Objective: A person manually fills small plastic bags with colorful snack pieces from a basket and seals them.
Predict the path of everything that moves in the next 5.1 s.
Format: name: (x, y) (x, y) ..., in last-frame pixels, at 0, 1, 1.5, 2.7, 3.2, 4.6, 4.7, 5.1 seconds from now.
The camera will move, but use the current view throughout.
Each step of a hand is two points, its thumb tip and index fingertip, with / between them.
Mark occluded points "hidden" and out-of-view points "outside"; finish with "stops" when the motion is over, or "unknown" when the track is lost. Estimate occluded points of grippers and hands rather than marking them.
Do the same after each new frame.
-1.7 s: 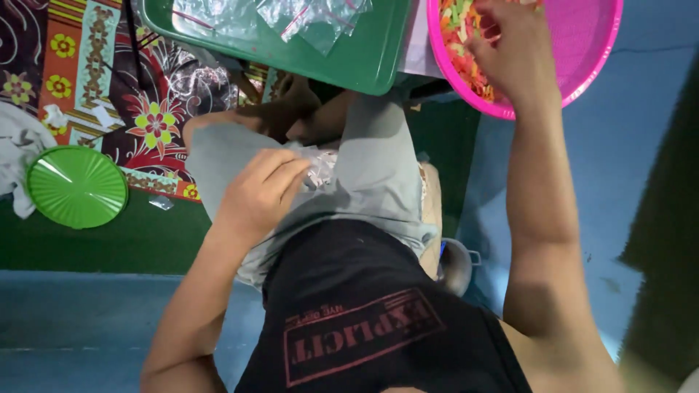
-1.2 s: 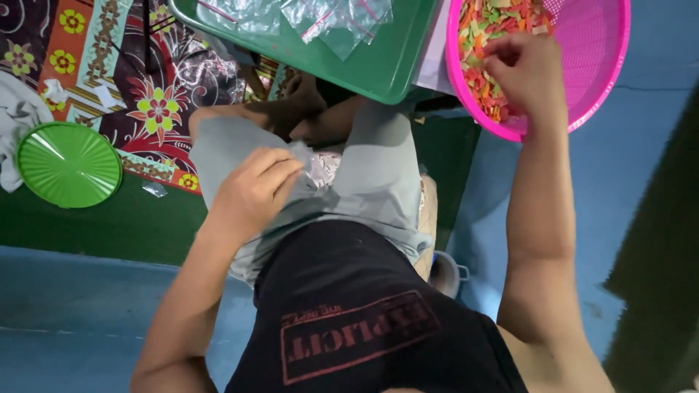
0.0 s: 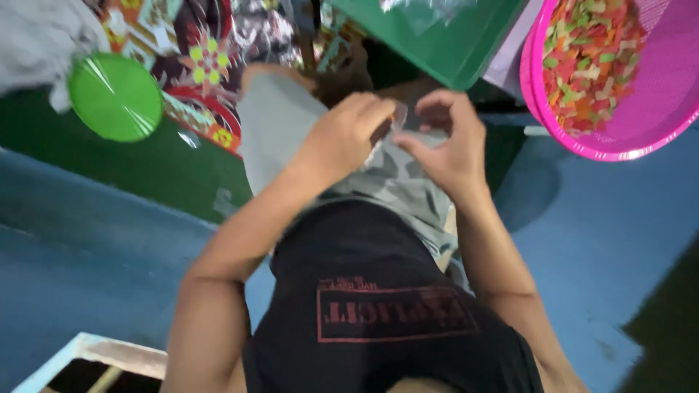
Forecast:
small clear zip bag: (391, 120) (373, 148) (374, 148) hidden hidden hidden hidden hidden
left hand: (384, 121)/(394, 113) (370, 145)/(370, 141) (367, 142)/(368, 139) (370, 169)/(373, 154) (358, 173)/(358, 157) (366, 152)/(361, 125) (357, 145)/(355, 127) (358, 150)/(362, 130)
right hand: (395, 133)/(421, 108) (378, 145)/(380, 144) (378, 148)/(380, 139) unknown

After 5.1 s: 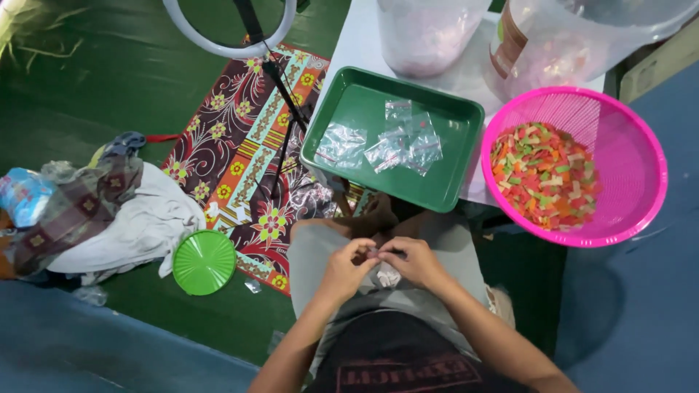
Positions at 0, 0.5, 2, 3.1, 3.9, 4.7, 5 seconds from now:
small clear zip bag: (377, 254) (375, 254) (367, 248) (381, 238) (385, 248) stops
left hand: (374, 262)/(375, 246) (377, 257)/(373, 247) (362, 257)/(366, 252) (377, 243)/(376, 238) stops
right hand: (381, 258)/(381, 256) (378, 253)/(385, 247) (507, 190)/(511, 176) (410, 243)/(406, 235) (393, 244)/(389, 233) (395, 245)/(394, 236) (396, 245)/(396, 231)

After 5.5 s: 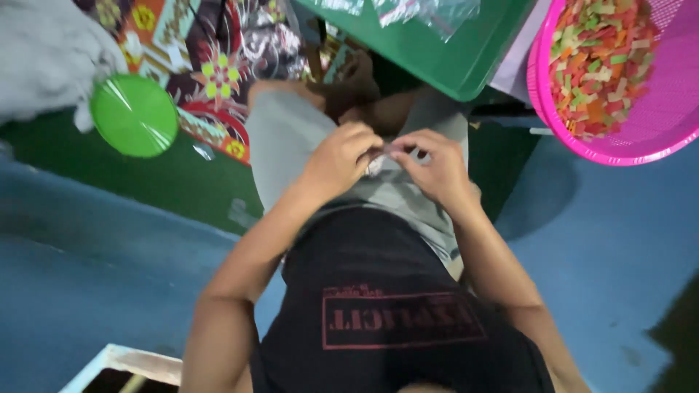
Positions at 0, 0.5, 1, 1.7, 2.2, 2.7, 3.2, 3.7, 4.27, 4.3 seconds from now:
small clear zip bag: (384, 154) (380, 168) (502, 98) hidden hidden hidden hidden hidden hidden hidden
small clear zip bag: hidden (396, 12) (396, 12) (396, 12) (396, 12) outside (444, 175) (419, 157) (405, 156) (405, 155)
left hand: (375, 154)/(383, 147) (381, 171)/(370, 176) (397, 173)/(388, 136) (387, 169)/(383, 157) (400, 27)/(394, 10) outside (450, 162)/(452, 165) (435, 165)/(434, 158) (412, 165)/(411, 156) (412, 165)/(410, 155)
right hand: (394, 157)/(395, 147) (387, 167)/(389, 168) (546, 92)/(541, 95) (512, 119)/(518, 108) (447, 202)/(442, 192) (464, 192)/(462, 176) (462, 175)/(465, 168) (472, 166)/(495, 154) (416, 163)/(419, 155) (416, 162)/(419, 155)

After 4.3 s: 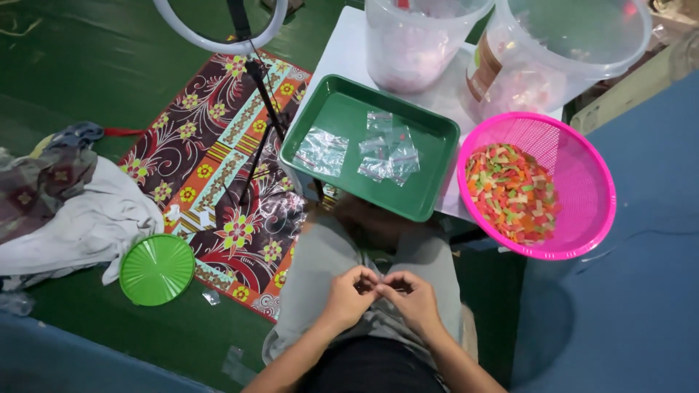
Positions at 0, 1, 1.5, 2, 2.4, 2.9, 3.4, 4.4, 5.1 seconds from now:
small clear zip bag: (378, 286) (371, 278) (371, 272) (366, 271) (365, 266) (371, 259) (381, 260) (382, 273) (382, 277)
green snack piece: hidden hidden hidden hidden (496, 202) (441, 240) (382, 255) hidden hidden
left hand: (379, 293)/(376, 284) (363, 274)/(367, 275) (366, 273)/(369, 269) (359, 267)/(363, 261) (358, 265)/(360, 260) (364, 259)/(366, 249) (371, 251)/(366, 260) (373, 265)/(377, 262) (374, 268)/(379, 269)
right hand: (383, 290)/(384, 284) (464, 234)/(470, 228) (472, 202)/(474, 192) (492, 207)/(493, 197) (500, 208)/(501, 203) (445, 246)/(443, 234) (391, 261)/(389, 253) (390, 273)/(391, 256) (388, 270)/(390, 271)

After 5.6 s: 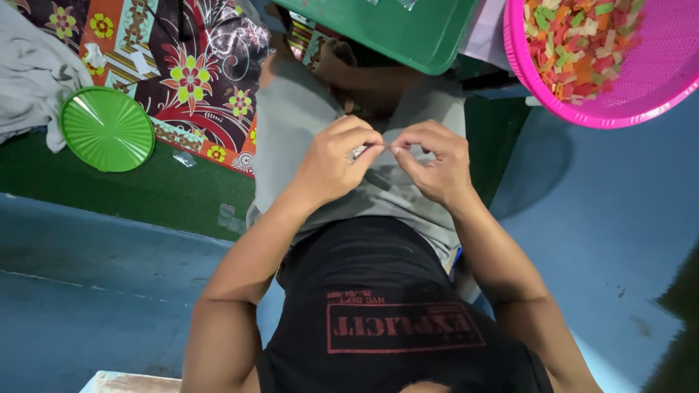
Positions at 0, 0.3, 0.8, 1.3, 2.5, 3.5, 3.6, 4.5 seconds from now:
small clear zip bag: (386, 153) (381, 154) (659, 14) hidden hidden hidden hidden hidden
small clear zip bag: outside outside outside outside outside (379, 138) (372, 145) (374, 144)
left hand: (379, 144)/(382, 146) (378, 149)/(382, 149) (363, 159)/(366, 143) (362, 170)/(364, 156) (357, 168)/(359, 156) (364, 149)/(363, 145) (364, 147)/(361, 143) (361, 154)/(363, 155)
right hand: (396, 145)/(395, 145) (392, 149)/(392, 151) (662, 67)/(651, 79) unknown

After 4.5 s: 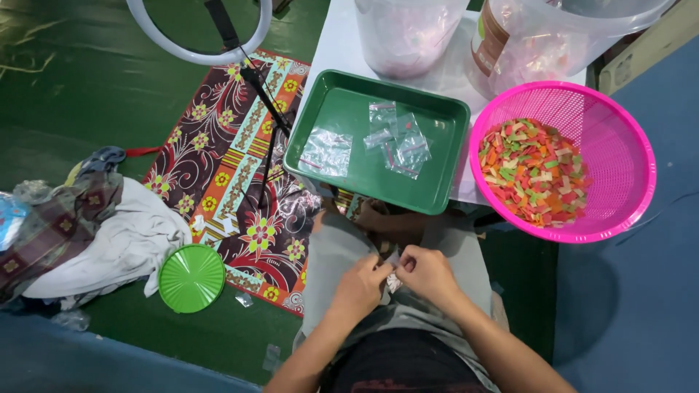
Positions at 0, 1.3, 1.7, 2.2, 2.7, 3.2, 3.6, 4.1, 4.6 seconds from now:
small clear zip bag: (393, 265) (387, 263) (384, 269) (383, 266) (383, 265) (380, 262) (385, 253) (384, 255) (389, 264)
red snack piece: hidden hidden hidden hidden hidden (507, 183) (409, 246) (388, 250) hidden
left hand: (385, 274)/(386, 275) (377, 269)/(377, 264) (375, 272)/(374, 269) (376, 269)/(376, 267) (375, 270)/(374, 268) (371, 263)/(371, 260) (387, 256)/(382, 244) (387, 255)/(381, 252) (386, 270)/(387, 261)
right hand: (401, 271)/(405, 269) (521, 187)/(521, 176) (520, 175)/(521, 170) (512, 189)/(516, 175) (511, 187)/(511, 180) (518, 191)/(515, 180) (422, 252)/(420, 244) (400, 253)/(393, 244) (401, 269)/(399, 256)

